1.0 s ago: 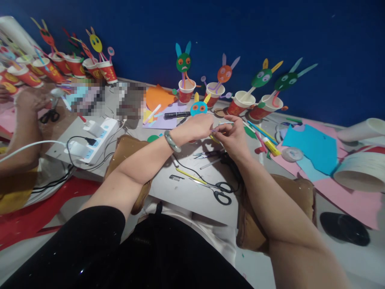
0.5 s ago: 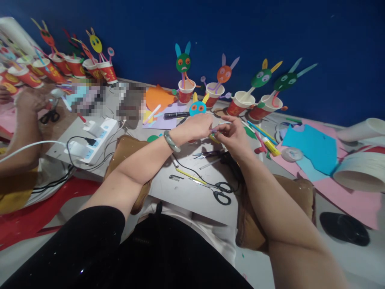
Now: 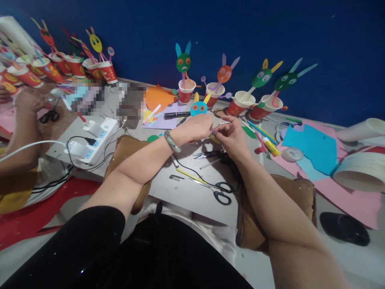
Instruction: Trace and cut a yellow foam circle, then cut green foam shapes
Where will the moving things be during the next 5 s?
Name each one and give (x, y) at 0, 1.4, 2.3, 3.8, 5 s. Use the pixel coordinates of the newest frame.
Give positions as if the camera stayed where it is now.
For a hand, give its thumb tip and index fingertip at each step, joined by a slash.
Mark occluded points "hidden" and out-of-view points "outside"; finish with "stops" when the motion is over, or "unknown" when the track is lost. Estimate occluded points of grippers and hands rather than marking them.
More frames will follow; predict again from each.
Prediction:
small purple foam circle: (214, 131) (214, 130) (214, 130) hidden (239, 139)
left hand: (210, 131)/(208, 132) (211, 131)/(209, 131) (210, 130)/(209, 130) (257, 124)/(257, 141) (236, 139)/(235, 139)
right hand: (211, 133)/(220, 119) (213, 128)/(223, 118) (213, 132)/(223, 118) (228, 141)/(232, 143) (233, 140)/(237, 142)

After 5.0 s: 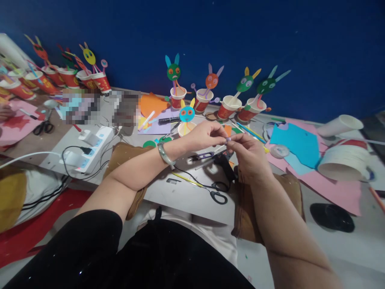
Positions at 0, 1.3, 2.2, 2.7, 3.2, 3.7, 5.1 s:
small purple foam circle: (229, 140) (227, 141) (216, 109) (219, 120) (217, 113) (217, 113) (220, 119)
black hot glue gun: (226, 165) (226, 165) (226, 165) (223, 158) (228, 153) (265, 126) (240, 138)
left hand: (226, 140)/(225, 141) (233, 137)/(222, 141) (220, 101)/(212, 110) (215, 120)/(217, 117) (215, 116)/(215, 112) (216, 115)/(214, 111) (216, 118)/(217, 120)
right hand: (223, 141)/(228, 143) (228, 141)/(228, 142) (245, 132)/(245, 145) (225, 164)/(231, 161) (227, 159)/(231, 149) (245, 134)/(269, 116) (227, 140)/(227, 151)

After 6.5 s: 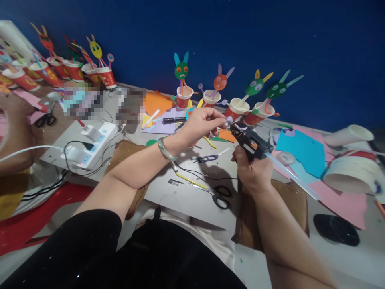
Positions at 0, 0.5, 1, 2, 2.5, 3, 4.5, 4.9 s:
small purple foam circle: (229, 121) (229, 121) (226, 116) (213, 143) (193, 148) (175, 140) (173, 132) (173, 133)
left hand: (224, 120)/(225, 123) (224, 120)/(225, 122) (221, 115)/(221, 118) (210, 141)/(203, 143) (167, 116)/(164, 120) (169, 143)/(172, 136) (169, 142)/(172, 139) (171, 138)/(172, 137)

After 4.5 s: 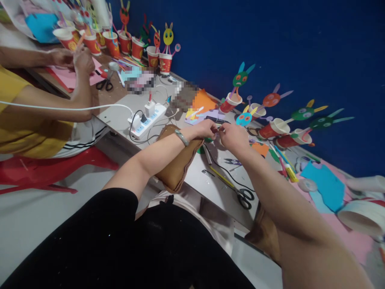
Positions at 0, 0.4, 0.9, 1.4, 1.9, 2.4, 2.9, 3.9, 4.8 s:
red paper cup with blue bunny face: (241, 124) (241, 124) (237, 135) stops
left hand: (209, 138)/(214, 136) (212, 135)/(214, 135) (214, 133)/(214, 134) (216, 133)/(214, 133) (217, 133)/(214, 134) (214, 137)/(214, 134) (219, 136)/(213, 135) (220, 137)/(214, 135) (215, 141)/(209, 140)
right hand: (220, 130)/(220, 132) (220, 129)/(220, 131) (243, 139)/(246, 132) (235, 148)/(235, 139) stops

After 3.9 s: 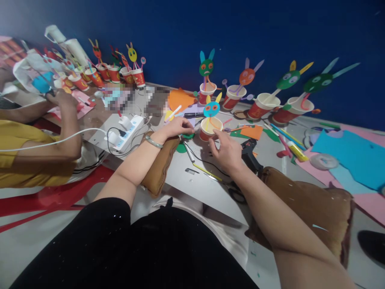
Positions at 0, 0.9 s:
left hand: (196, 132)/(193, 132) (192, 137)/(187, 137)

